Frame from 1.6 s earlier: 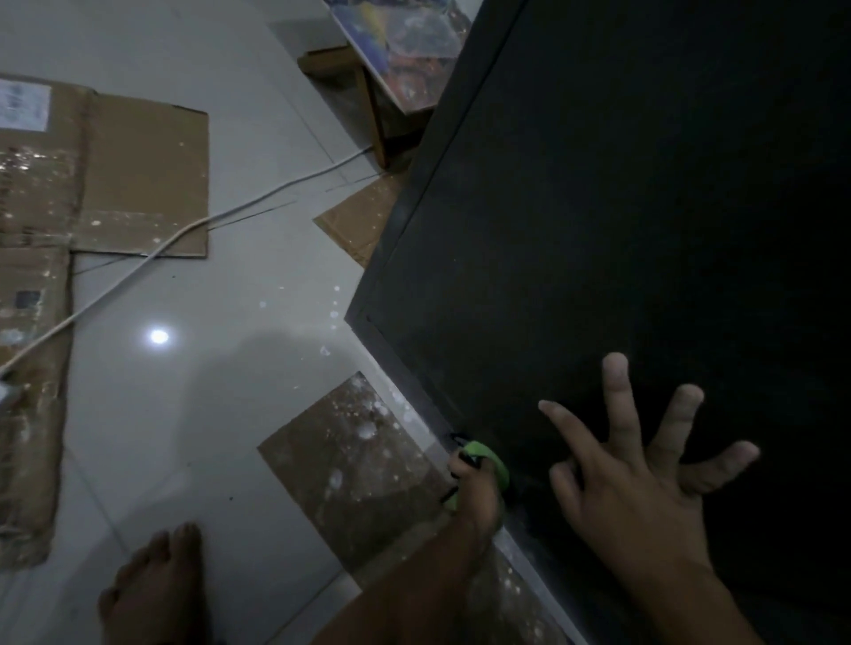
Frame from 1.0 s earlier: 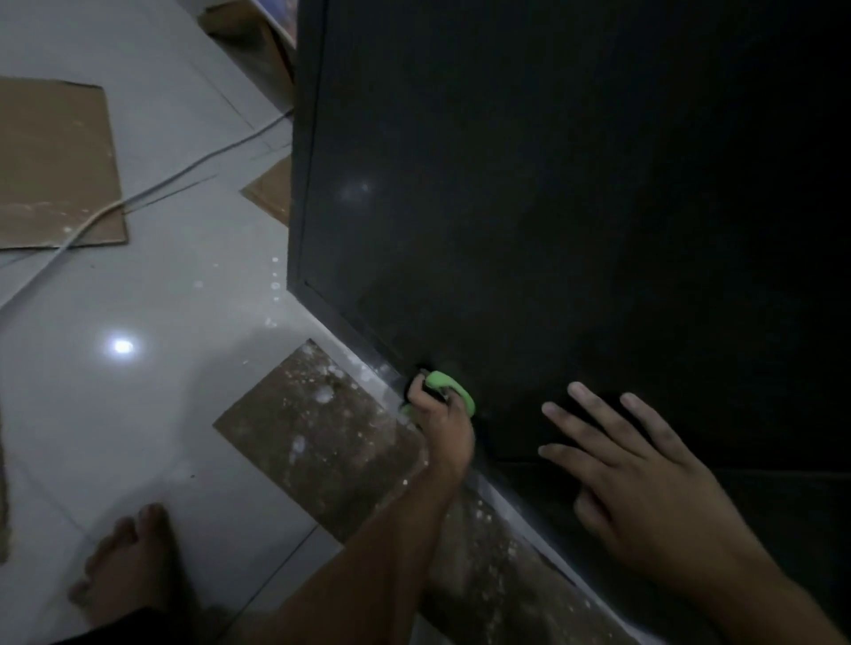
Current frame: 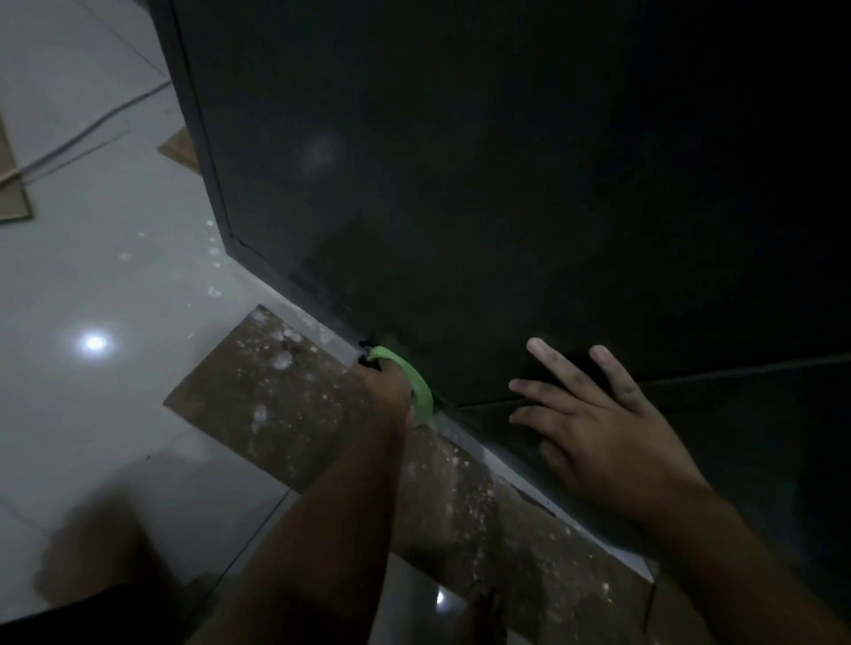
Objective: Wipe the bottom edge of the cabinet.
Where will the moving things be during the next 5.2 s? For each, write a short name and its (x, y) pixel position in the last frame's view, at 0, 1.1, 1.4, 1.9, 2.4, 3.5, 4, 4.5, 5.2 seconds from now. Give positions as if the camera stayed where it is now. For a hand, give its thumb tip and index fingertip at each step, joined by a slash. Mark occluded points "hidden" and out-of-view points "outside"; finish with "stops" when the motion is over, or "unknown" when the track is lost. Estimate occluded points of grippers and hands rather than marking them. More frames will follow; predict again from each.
green cleaning cloth with black trim: (406, 376) (309, 286) (361, 333) (289, 231) (412, 335) (595, 489) (571, 481) (546, 474) outside
left hand: (372, 359)/(359, 356) (312, 291)/(288, 272) (372, 334)/(347, 310) (302, 238)/(264, 206) (424, 338)/(389, 313) (599, 496)/(563, 458) unknown
right hand: (542, 439)/(531, 421) (517, 411)/(491, 347) (514, 411)/(494, 351) (512, 425)/(486, 364) (603, 506)/(562, 434) outside/(778, 499) outside/(806, 507) outside/(793, 515) outside

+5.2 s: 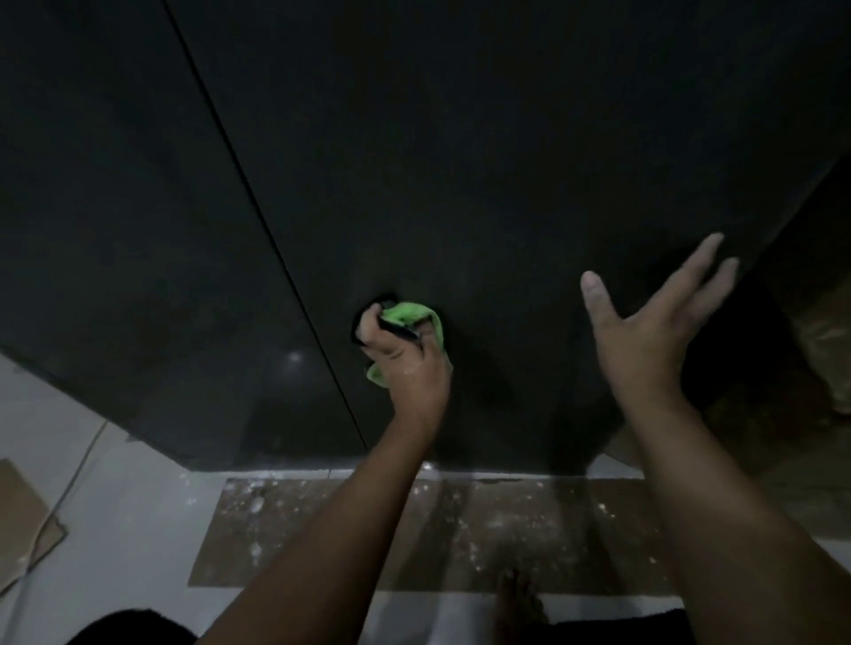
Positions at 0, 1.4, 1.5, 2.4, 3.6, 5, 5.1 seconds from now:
green cleaning cloth with black trim: (406, 323) (333, 151) (291, 179) outside hidden hidden outside
left hand: (419, 325)/(375, 309) (269, 17)/outside (181, 9)/outside outside outside unknown
right hand: (584, 281)/(715, 239) (344, 209)/(329, 171) (359, 222)/(312, 183) outside unknown

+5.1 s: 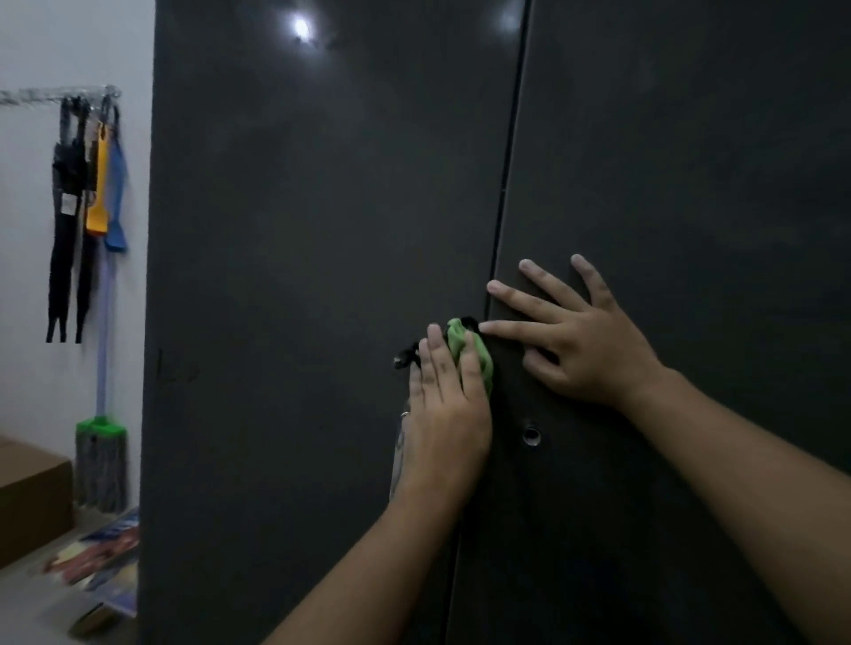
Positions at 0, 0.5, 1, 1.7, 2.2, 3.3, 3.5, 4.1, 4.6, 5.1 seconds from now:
green cleaning cloth with black trim: (467, 352) (470, 402) (470, 410) (455, 473) (407, 517) (336, 246) (423, 201) (655, 218) (820, 279) (688, 208)
left hand: (479, 402)/(457, 337) (478, 461)/(457, 393) (473, 461)/(461, 397) (444, 534)/(448, 462) (386, 569)/(407, 502) (336, 269)/(327, 208) (418, 232)/(419, 161) (643, 228)/(679, 174) (794, 290)/outside (608, 233)/(632, 168)
right hand: (525, 347)/(484, 318) (519, 352)/(490, 312) (517, 349)/(490, 310) (519, 347)/(491, 310) (519, 355)/(491, 312) (514, 365)/(490, 313) (516, 366)/(489, 313) (610, 308)/(664, 211) (812, 314)/(850, 227) (698, 225)/(686, 177)

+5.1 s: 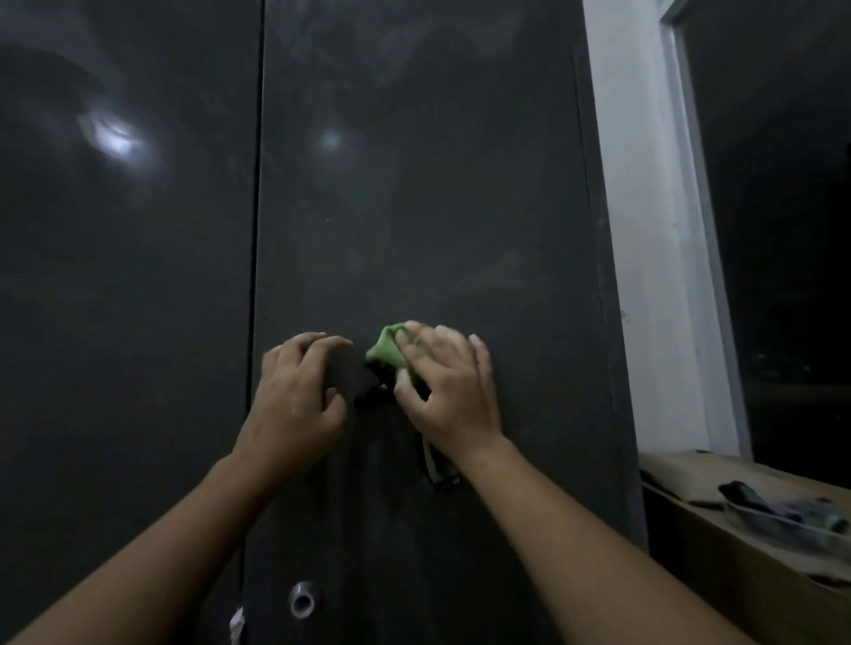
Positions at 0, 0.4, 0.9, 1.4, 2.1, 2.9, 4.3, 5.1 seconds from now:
green cleaning cloth with black trim: (396, 362) (487, 376) (283, 380) (307, 170) (329, 6) outside outside outside
left hand: (337, 391)/(346, 336) (271, 423)/(290, 354) (187, 287)/(205, 246) (209, 119)/(222, 93) (205, 37)/(219, 13) (127, 58)/(148, 16) outside outside
right hand: (401, 378)/(395, 335) (502, 355)/(484, 321) (274, 401)/(242, 404) (290, 164)/(271, 144) outside outside (95, 74)/(76, 51) (102, 82)/(82, 58)

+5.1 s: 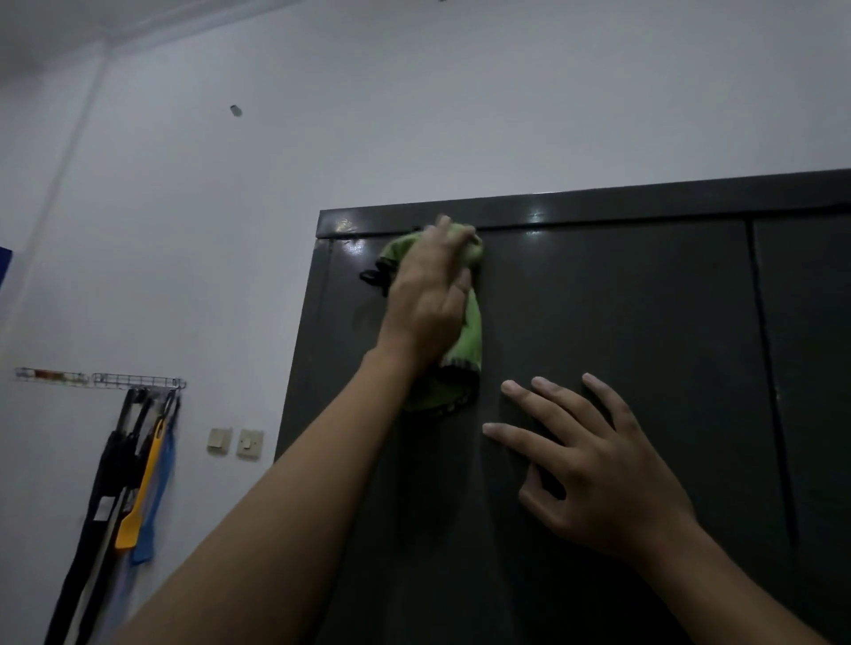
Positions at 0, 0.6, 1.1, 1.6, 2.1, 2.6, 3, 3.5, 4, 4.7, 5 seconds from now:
green cleaning cloth with black trim: (452, 319) (407, 321) (601, 453) outside outside outside outside outside outside hidden hidden
left hand: (460, 273)/(462, 234) (387, 274)/(377, 245) (571, 368)/(573, 323) outside outside outside outside outside outside outside outside
right hand: (531, 474)/(498, 425) (548, 448)/(532, 387) (563, 465)/(581, 347) outside outside outside outside outside outside unknown

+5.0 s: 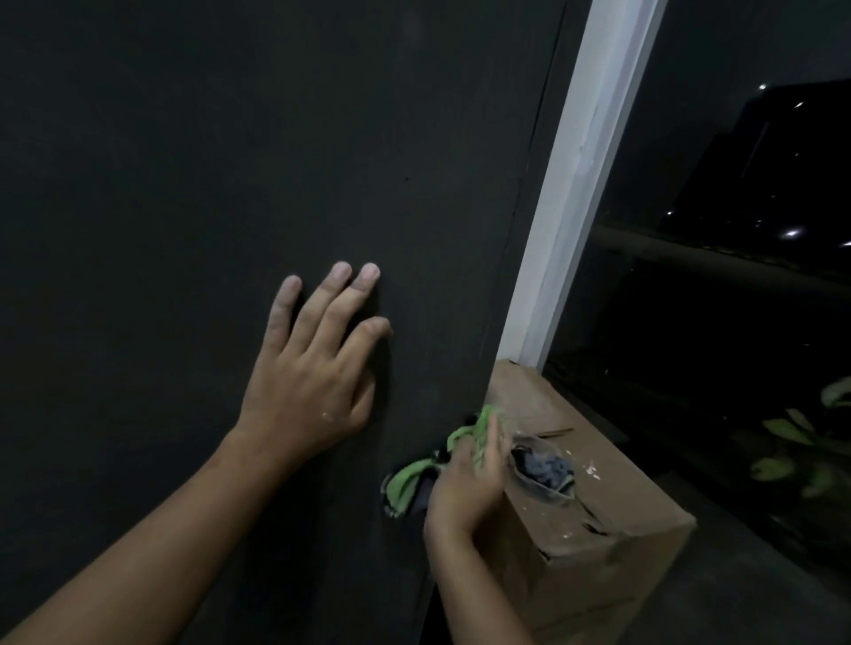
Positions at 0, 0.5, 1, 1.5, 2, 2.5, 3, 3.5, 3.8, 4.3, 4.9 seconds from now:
green cleaning cloth with black trim: (449, 455) (379, 238) (497, 265) (458, 426) (441, 528) (458, 554) (406, 614) (170, 605) outside (356, 602) outside
left hand: (359, 360)/(373, 321) (335, 361)/(362, 312) (335, 413)/(361, 346) (386, 489)/(405, 425) (363, 567)/(378, 512) (337, 599)/(364, 540) (310, 639)/(338, 579) outside outside outside/(224, 639) outside/(227, 625)
right hand: (469, 434)/(494, 406) (388, 276)/(368, 249) (492, 271)/(519, 221) (454, 436)/(460, 417) (440, 526)/(453, 499) (457, 552)/(458, 527) (403, 617)/(408, 594) (177, 624)/(152, 608) outside (355, 616)/(355, 590) outside/(423, 629)

